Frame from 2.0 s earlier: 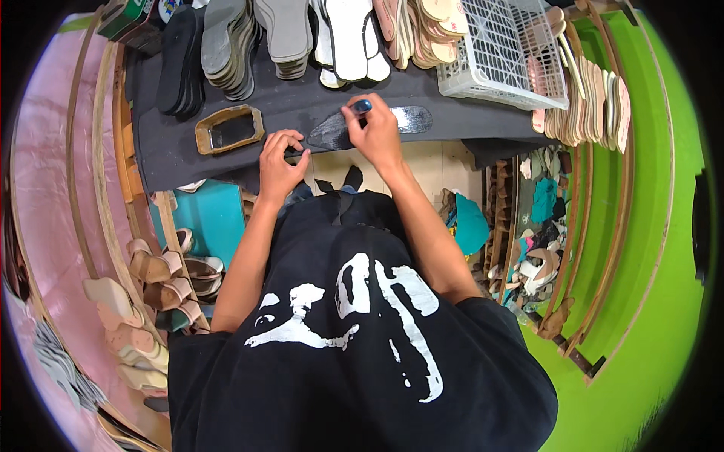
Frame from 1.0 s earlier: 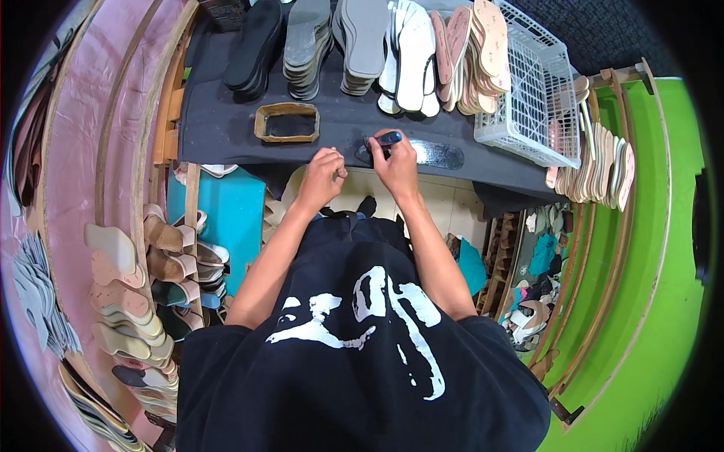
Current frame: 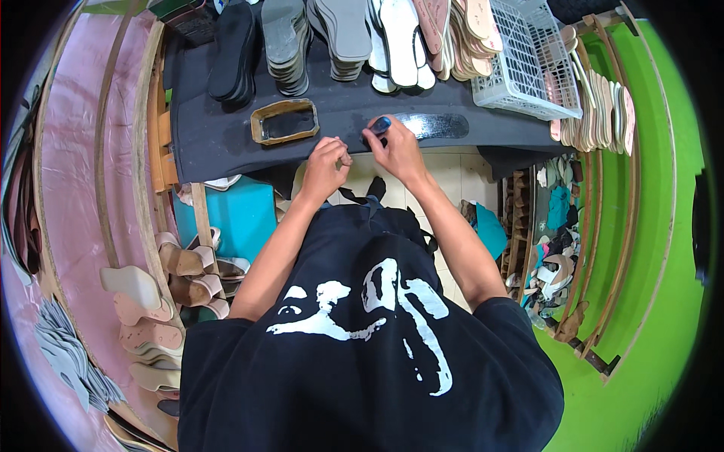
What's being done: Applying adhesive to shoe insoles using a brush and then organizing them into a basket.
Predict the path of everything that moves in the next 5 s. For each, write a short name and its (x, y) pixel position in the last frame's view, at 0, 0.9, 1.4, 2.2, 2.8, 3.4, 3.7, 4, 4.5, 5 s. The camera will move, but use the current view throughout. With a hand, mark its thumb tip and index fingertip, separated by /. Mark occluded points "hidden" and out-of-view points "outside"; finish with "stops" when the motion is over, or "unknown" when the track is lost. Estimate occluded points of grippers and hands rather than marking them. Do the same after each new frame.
blue-handled glue brush: (379, 127) (383, 137) (376, 140) (418, 152) (471, 132) (473, 127) (403, 134) (464, 124) (392, 130) (379, 127)
left hand: (348, 162)/(344, 160) (348, 154)/(352, 132) (350, 154)/(354, 133) (349, 156)/(359, 139) stops
right hand: (366, 133)/(374, 130) (371, 140)/(377, 134) (365, 143)/(371, 138) (397, 149)/(403, 149) (456, 126)/(460, 129) (456, 121)/(461, 124) (400, 131)/(406, 126) (448, 117)/(450, 120) (383, 130)/(389, 125) (374, 127)/(379, 122)

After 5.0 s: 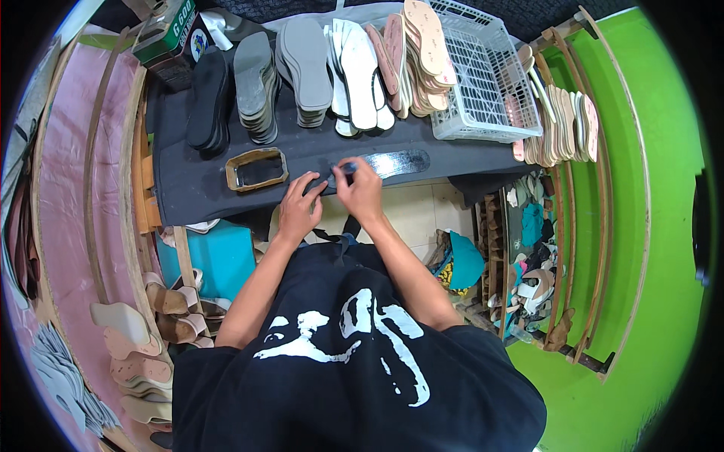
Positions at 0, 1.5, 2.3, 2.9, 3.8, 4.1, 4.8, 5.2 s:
blue-handled glue brush: (345, 169) (382, 162) (345, 182) (343, 183) (352, 193) (355, 198) (383, 146) (341, 165)
right hand: (340, 170)/(344, 165) (366, 162)/(370, 162) (334, 182)/(337, 179) (332, 186)/(337, 182) (341, 195)/(344, 191) (345, 199)/(346, 193) (369, 150)/(374, 150) (332, 171)/(339, 167)

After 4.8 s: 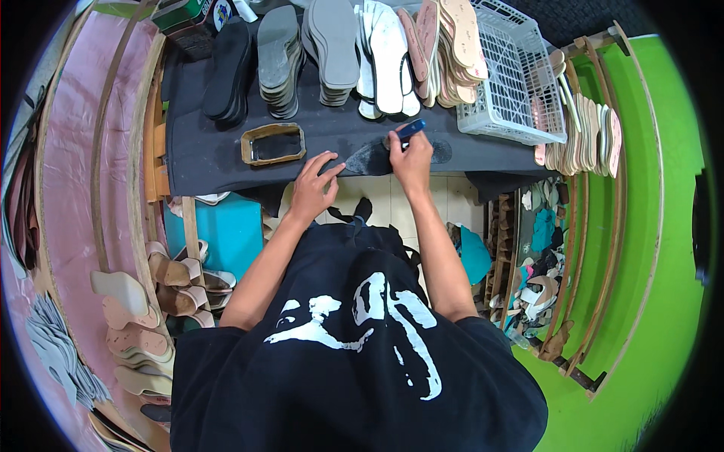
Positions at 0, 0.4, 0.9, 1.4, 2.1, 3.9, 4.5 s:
blue-handled glue brush: (405, 132) (359, 147) (440, 139) (367, 169) (390, 153) (442, 165) (464, 150)
right hand: (390, 135)/(395, 135) (350, 152)/(357, 149) (428, 135)/(432, 137) (360, 168)/(366, 163) (383, 149)/(388, 147) (429, 160)/(434, 160) (450, 145)/(455, 146)

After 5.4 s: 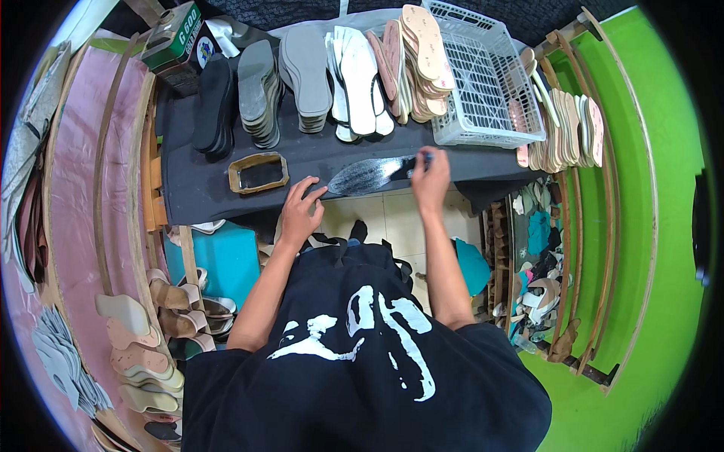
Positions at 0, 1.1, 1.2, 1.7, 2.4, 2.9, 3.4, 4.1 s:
blue-handled glue brush: (422, 163) (404, 156) (433, 156) (332, 196) (281, 157) stops
left hand: (317, 203)/(325, 189) (317, 203)/(326, 189) (318, 203)/(327, 188) (309, 215)/(316, 196) (274, 211)/(249, 184) (321, 211)/(323, 195) (324, 199)/(314, 183) (331, 206)/(341, 202)
right hand: (415, 160)/(417, 151) (390, 154)/(392, 153) (419, 151)/(421, 152) (329, 194)/(325, 183) (277, 163)/(283, 150) (359, 154)/(357, 147) (411, 171)/(419, 151) (407, 175)/(420, 151)

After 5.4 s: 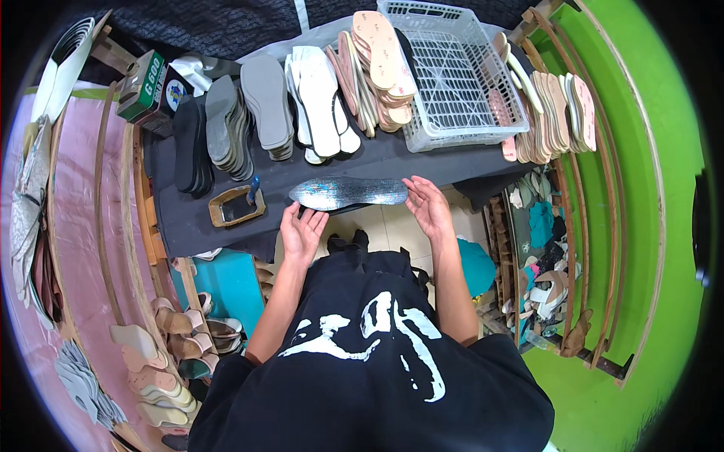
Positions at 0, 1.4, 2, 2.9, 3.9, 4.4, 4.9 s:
black insole: (348, 192) (429, 60) (399, 63) (402, 62) (406, 49) hidden hidden
left hand: (294, 202)/(305, 195) (416, 8)/(405, 12) (385, 27)/(383, 26) (390, 26)/(388, 21) (353, 207)/(339, 179) (342, 217)/(339, 203) (204, 217)/(191, 206)
right hand: (416, 182)/(412, 176) (466, 107)/(446, 102) (418, 91)/(409, 94) (421, 90)/(411, 92) (370, 209)/(359, 181) (344, 214)/(333, 190) (223, 217)/(206, 193)

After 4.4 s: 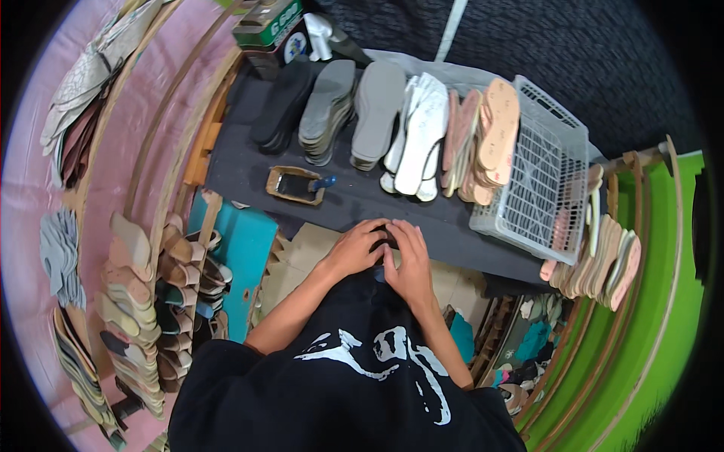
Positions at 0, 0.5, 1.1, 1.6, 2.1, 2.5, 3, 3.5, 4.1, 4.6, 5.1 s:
black insole: (283, 102) (283, 102) (283, 102) (283, 102) (284, 99) (285, 100) (300, 155) (397, 225) (377, 223) stops
left hand: (382, 248)/(386, 233) (260, 175)/(253, 158) (261, 153)/(260, 130) (260, 155)/(265, 133) (257, 136)/(260, 118) (248, 124)/(272, 116) (228, 133)/(263, 123) (323, 229)/(347, 223) (319, 219)/(325, 213) (291, 203)/(279, 175) (295, 204)/(289, 164)
right hand: (388, 248)/(390, 223) (284, 194)/(280, 163) (266, 163)/(279, 137) (270, 161)/(280, 139) (278, 138)/(285, 131) (282, 139)/(286, 133) (354, 208)/(349, 195) (464, 236)/(461, 224) (424, 239)/(427, 226) (349, 204)/(358, 182) (320, 189)/(323, 182)

